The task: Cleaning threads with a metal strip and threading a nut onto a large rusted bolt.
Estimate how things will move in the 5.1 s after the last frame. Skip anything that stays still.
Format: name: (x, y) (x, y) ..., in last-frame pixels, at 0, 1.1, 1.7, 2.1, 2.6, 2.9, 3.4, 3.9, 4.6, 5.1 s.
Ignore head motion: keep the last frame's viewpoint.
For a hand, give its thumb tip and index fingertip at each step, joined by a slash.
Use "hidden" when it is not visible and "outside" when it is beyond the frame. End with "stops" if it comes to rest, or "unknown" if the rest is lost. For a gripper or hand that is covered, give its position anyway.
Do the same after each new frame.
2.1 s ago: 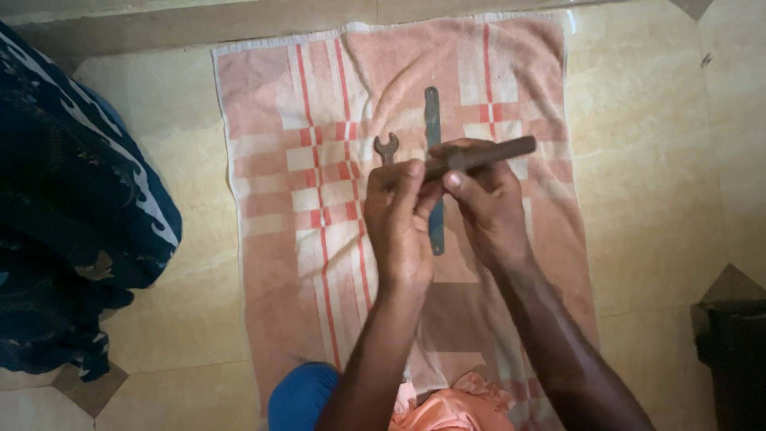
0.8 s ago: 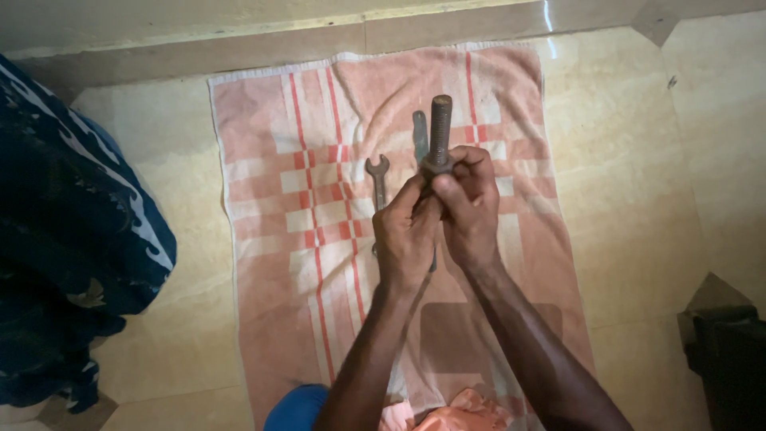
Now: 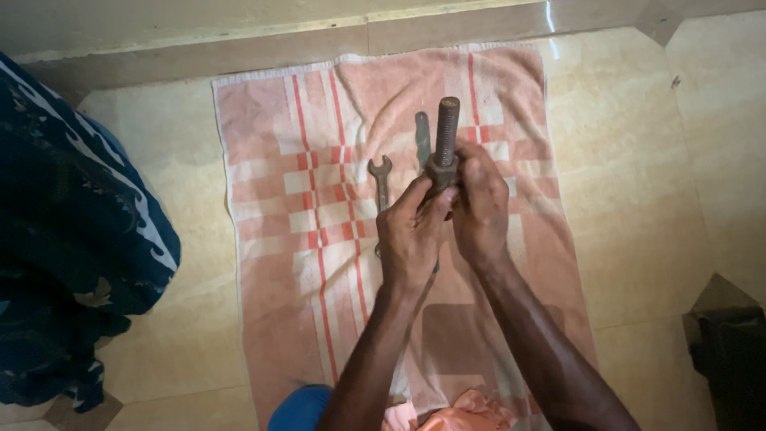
right hand: (472, 160)/(446, 146) (442, 184)/(458, 150) (443, 188)/(478, 110) (446, 185)/(471, 129) (459, 178)/(472, 120) (457, 178)/(459, 146) (461, 176)/(468, 136) (443, 182)/(474, 136) (447, 180)/(478, 130) (449, 175)/(465, 145)

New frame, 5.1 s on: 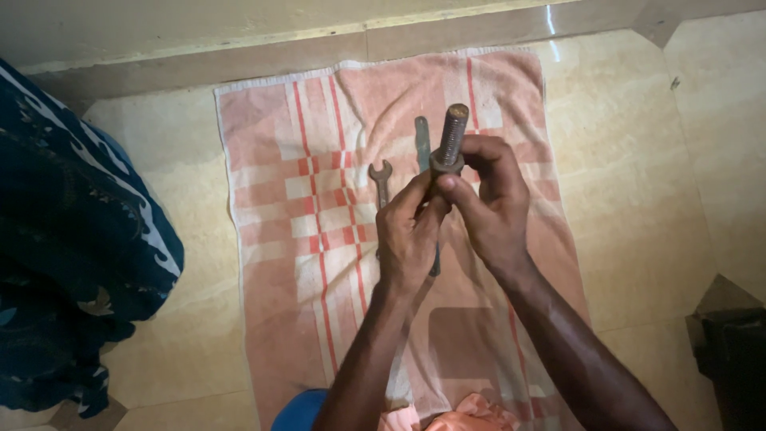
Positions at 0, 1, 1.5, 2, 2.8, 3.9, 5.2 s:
right hand: (444, 180)/(459, 150) (443, 184)/(474, 144) (458, 171)/(460, 145) (446, 177)/(472, 122) (443, 174)/(464, 146) (454, 170)/(452, 141) (446, 175)/(464, 141)

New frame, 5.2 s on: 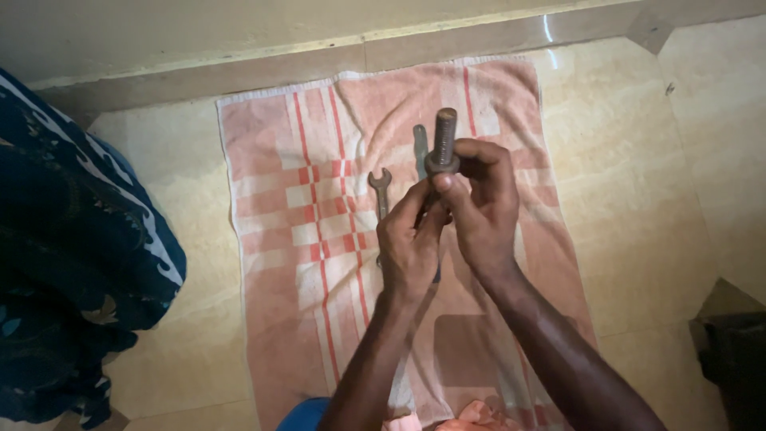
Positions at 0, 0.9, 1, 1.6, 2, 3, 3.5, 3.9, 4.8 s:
right hand: (442, 179)/(459, 147) (445, 178)/(459, 135) (439, 180)/(460, 152) (433, 182)/(457, 138) (434, 178)/(456, 130) (455, 162)/(453, 134) (442, 169)/(446, 147) (449, 166)/(448, 144) (437, 171)/(452, 136)

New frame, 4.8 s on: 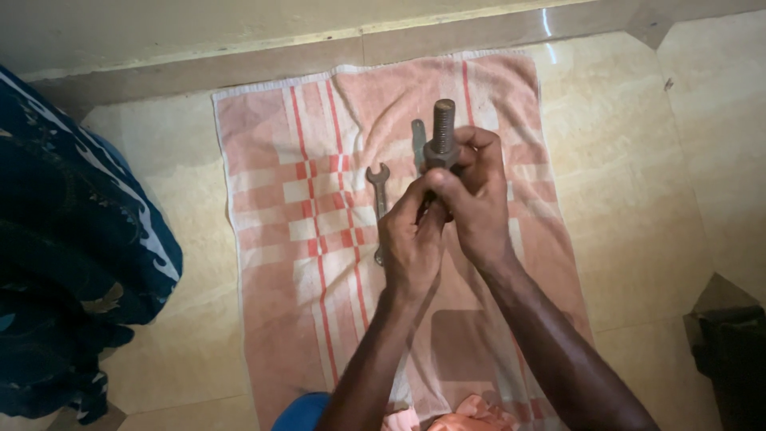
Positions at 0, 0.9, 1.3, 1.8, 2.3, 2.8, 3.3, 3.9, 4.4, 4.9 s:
large rusted hex nut: (440, 154) (438, 153) (438, 156) (438, 151) (436, 147) (443, 140) stops
left hand: (439, 196)/(442, 175) (443, 192)/(445, 172) (445, 193)/(444, 175) (443, 194)/(443, 176) (440, 189)/(440, 177) (444, 181)/(444, 171) (453, 199)/(458, 180) stops
right hand: (436, 171)/(452, 135) (452, 160)/(439, 132) (451, 161)/(446, 129) (452, 165)/(442, 145) (464, 154)/(443, 120) (458, 153)/(448, 129) (474, 124)/(453, 87) (454, 138)/(470, 89) (472, 124)/(452, 91) (457, 142)/(457, 119)

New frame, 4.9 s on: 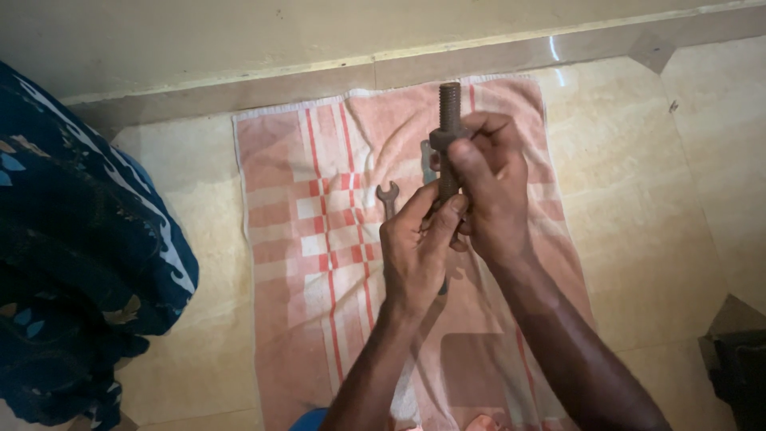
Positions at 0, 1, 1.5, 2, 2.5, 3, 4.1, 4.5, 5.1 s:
right hand: (461, 146)/(461, 125) (459, 141)/(441, 143) (474, 130)/(450, 104) (462, 140)/(442, 143) (482, 130)/(450, 123) (471, 131)/(438, 141) (478, 131)/(435, 134) (486, 130)/(440, 121) (478, 128)/(437, 137)

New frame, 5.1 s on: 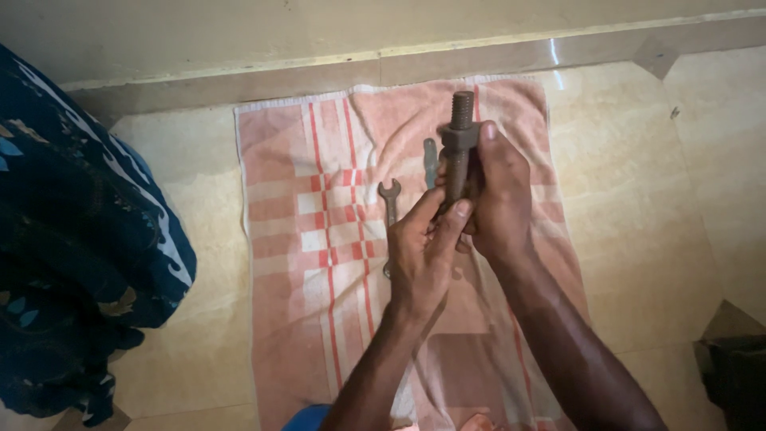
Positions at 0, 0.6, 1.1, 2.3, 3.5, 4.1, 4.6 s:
large rusted bolt: (457, 168) (455, 166) (452, 167) (454, 169) (427, 176) (410, 181) (411, 180)
large rusted hex nut: (460, 135) (456, 133) (453, 135) (456, 136) (472, 181) (453, 184) (453, 181)
left hand: (464, 204)/(469, 188) (462, 202)/(469, 192) (459, 205)/(469, 190) (462, 204)/(466, 188) (385, 174)/(405, 163) (370, 180)/(388, 169) (377, 180)/(388, 169)
right hand: (493, 127)/(449, 134) (479, 136)/(458, 138) (490, 131)/(454, 120) (484, 128)/(475, 94) (504, 161)/(491, 155) (472, 170)/(454, 184) (461, 174)/(451, 184)

